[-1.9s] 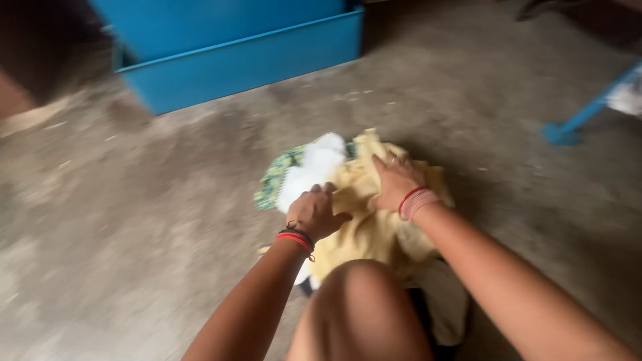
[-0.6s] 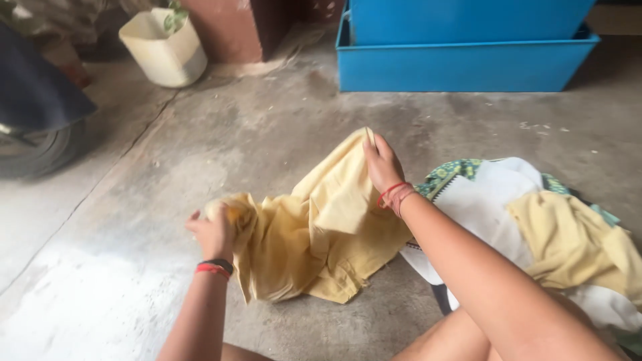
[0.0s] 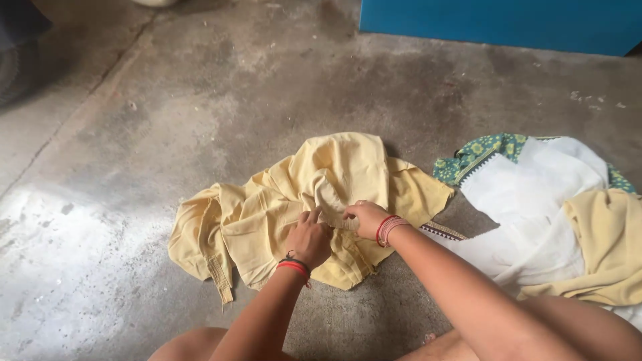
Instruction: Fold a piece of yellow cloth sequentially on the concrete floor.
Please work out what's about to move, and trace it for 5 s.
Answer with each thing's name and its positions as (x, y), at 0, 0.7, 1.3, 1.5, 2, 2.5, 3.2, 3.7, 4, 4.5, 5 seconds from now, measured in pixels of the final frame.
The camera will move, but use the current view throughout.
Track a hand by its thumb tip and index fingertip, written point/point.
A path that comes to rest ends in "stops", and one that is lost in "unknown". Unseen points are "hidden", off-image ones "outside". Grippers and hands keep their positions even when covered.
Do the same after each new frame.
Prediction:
pale yellow cloth: (306, 206) (312, 205) (321, 220) (319, 212) (323, 216) (320, 206) (310, 214) (316, 221) (315, 210) (322, 221) (319, 215)
left hand: (328, 236)/(328, 235) (331, 222)/(324, 213) (290, 196)/(286, 193) (323, 210)/(300, 181) (336, 224)/(321, 189) (338, 220)/(344, 209) (353, 236)/(346, 224) (315, 204)/(310, 200) (348, 221)/(338, 220) (315, 208)/(317, 195) (360, 233)/(363, 224)
right hand: (358, 233)/(346, 218) (360, 209)/(356, 208) (398, 198)/(393, 189) (379, 205)/(373, 200) (374, 199)/(368, 195) (361, 216)/(352, 204) (358, 229)/(347, 206) (411, 193)/(407, 178) (354, 242)/(358, 215) (384, 211)/(376, 198) (372, 231)/(351, 206)

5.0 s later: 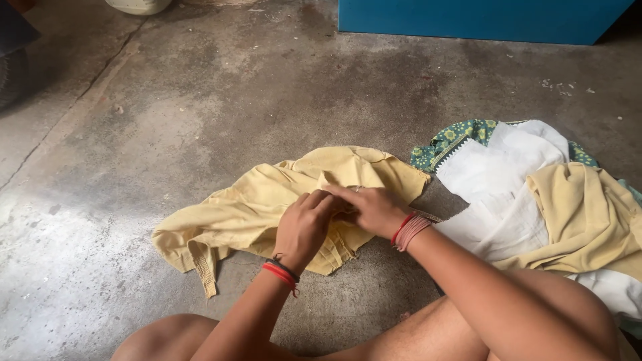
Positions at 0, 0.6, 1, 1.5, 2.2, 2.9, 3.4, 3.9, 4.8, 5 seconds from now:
pale yellow cloth: (296, 196) (309, 205) (298, 196) (307, 205) (311, 196) (309, 191) (314, 200) (322, 225) (310, 188) (311, 188)
left hand: (333, 208)/(336, 200) (313, 197)/(311, 190) (330, 210)/(339, 199) (287, 181)/(282, 181) (320, 203)/(313, 198) (326, 205)/(323, 199) (316, 208)/(315, 197) (312, 221)/(317, 224) (326, 204)/(326, 197) (327, 203)/(322, 204)
right hand: (349, 211)/(328, 188) (355, 197)/(357, 188) (347, 213)/(337, 190) (365, 189)/(358, 187) (345, 204)/(337, 193) (341, 219)/(331, 204) (357, 199)/(350, 184) (348, 208)/(343, 200) (346, 205)/(342, 197) (351, 201)/(346, 192)

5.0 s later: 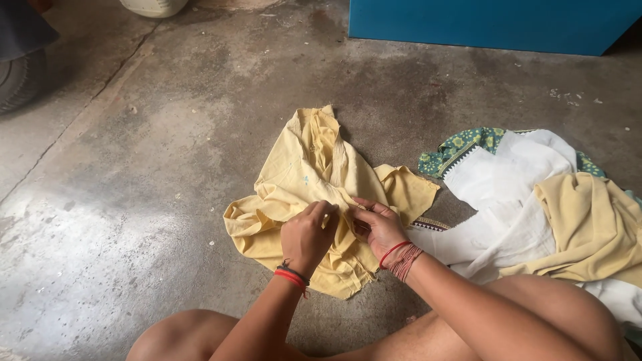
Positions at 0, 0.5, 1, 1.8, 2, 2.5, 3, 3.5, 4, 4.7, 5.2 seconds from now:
pale yellow cloth: (319, 196) (318, 197) (319, 199) (311, 203) (316, 201) (330, 211) (332, 214) (335, 210) (331, 212) (357, 212) (357, 220)
left hand: (336, 212)/(330, 212) (340, 216)/(338, 211) (330, 222)/(344, 211) (357, 204)/(340, 178) (341, 172)/(335, 160) (274, 169)/(274, 163) (282, 194)/(282, 187) (279, 192)/(281, 183) (289, 190)/(292, 187) (354, 185)/(359, 188) (342, 153)/(334, 144)
right hand: (358, 209)/(354, 200) (357, 213)/(349, 202) (362, 208)/(349, 198) (362, 172)/(360, 166) (359, 161)/(355, 150) (412, 141)/(408, 129) (425, 153)/(426, 142) (426, 156)/(424, 150) (435, 160)/(426, 154) (393, 166)/(385, 158) (354, 144)/(349, 138)

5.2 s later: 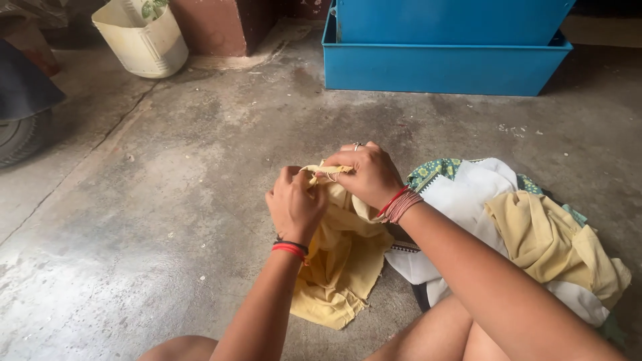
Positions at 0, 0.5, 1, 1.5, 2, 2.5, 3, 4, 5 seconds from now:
pale yellow cloth: (336, 241) (312, 211) (319, 212) (323, 234) (324, 236) (327, 233) (332, 233) (325, 230) (326, 235)
left hand: (321, 183)/(314, 175) (267, 184)/(266, 179) (263, 192)/(263, 193) (307, 242)/(293, 226) (311, 249)/(317, 242) (319, 250)/(319, 248) (292, 234)/(290, 233) (337, 251)/(339, 243) (330, 252)/(317, 247)
right hand: (329, 174)/(325, 169) (366, 163)/(368, 157) (376, 185)/(377, 181) (363, 218)/(365, 210) (362, 221)/(367, 214) (371, 214)/(368, 209) (383, 208)/(384, 209) (348, 251)/(338, 235) (363, 243)/(363, 235)

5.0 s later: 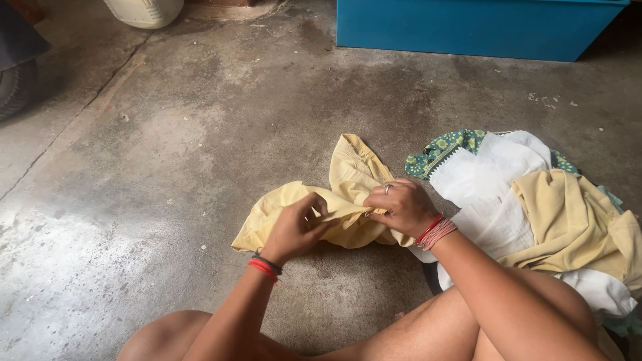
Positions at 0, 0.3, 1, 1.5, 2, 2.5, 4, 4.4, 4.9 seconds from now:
pale yellow cloth: (331, 206) (331, 205) (331, 204) (331, 204) (334, 202) (339, 200) (347, 196) (343, 198) (353, 197)
left hand: (334, 223)/(321, 217) (309, 209)/(311, 211) (323, 215)/(322, 204) (308, 210)/(308, 214) (261, 195)/(264, 198) (299, 215)/(267, 196) (280, 176)/(278, 174) (340, 233)/(323, 205) (293, 204)/(287, 202)
right hand: (369, 215)/(370, 206) (370, 212)/(371, 204) (351, 210)/(367, 203) (356, 208)/(372, 202) (387, 174)/(403, 172) (387, 165)/(405, 179) (399, 166)/(413, 170) (395, 164)/(411, 168) (397, 167)/(408, 172)

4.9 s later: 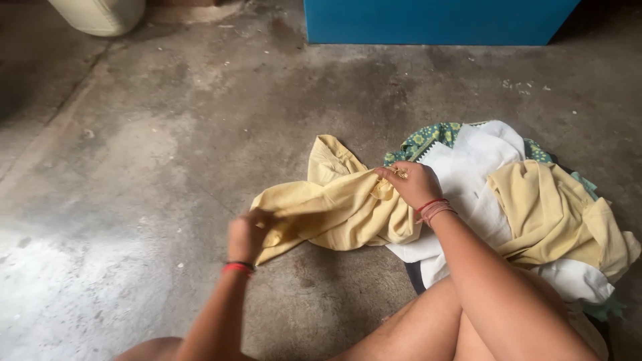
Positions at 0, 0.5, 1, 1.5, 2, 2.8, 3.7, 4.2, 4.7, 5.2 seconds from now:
pale yellow cloth: (336, 206) (309, 207) (292, 191) (293, 200) (306, 194) (242, 207) (233, 213) (247, 219) (226, 221) (211, 221)
left hand: (277, 216)/(271, 215) (212, 198)/(204, 200) (157, 157)/(137, 169) (132, 172)/(134, 163) (145, 137)/(149, 139) (88, 164)/(83, 170) (122, 268)/(83, 308) (117, 288)/(111, 295) (99, 299)/(81, 326) (275, 257)/(270, 253)
right hand: (377, 173)/(390, 176) (368, 170)/(385, 166) (367, 132)/(387, 132) (349, 123)/(372, 119) (368, 120)/(388, 122) (293, 91)/(302, 84) (352, 195)/(350, 188) (358, 202)/(360, 204) (347, 205)/(352, 199) (342, 256)/(336, 232)

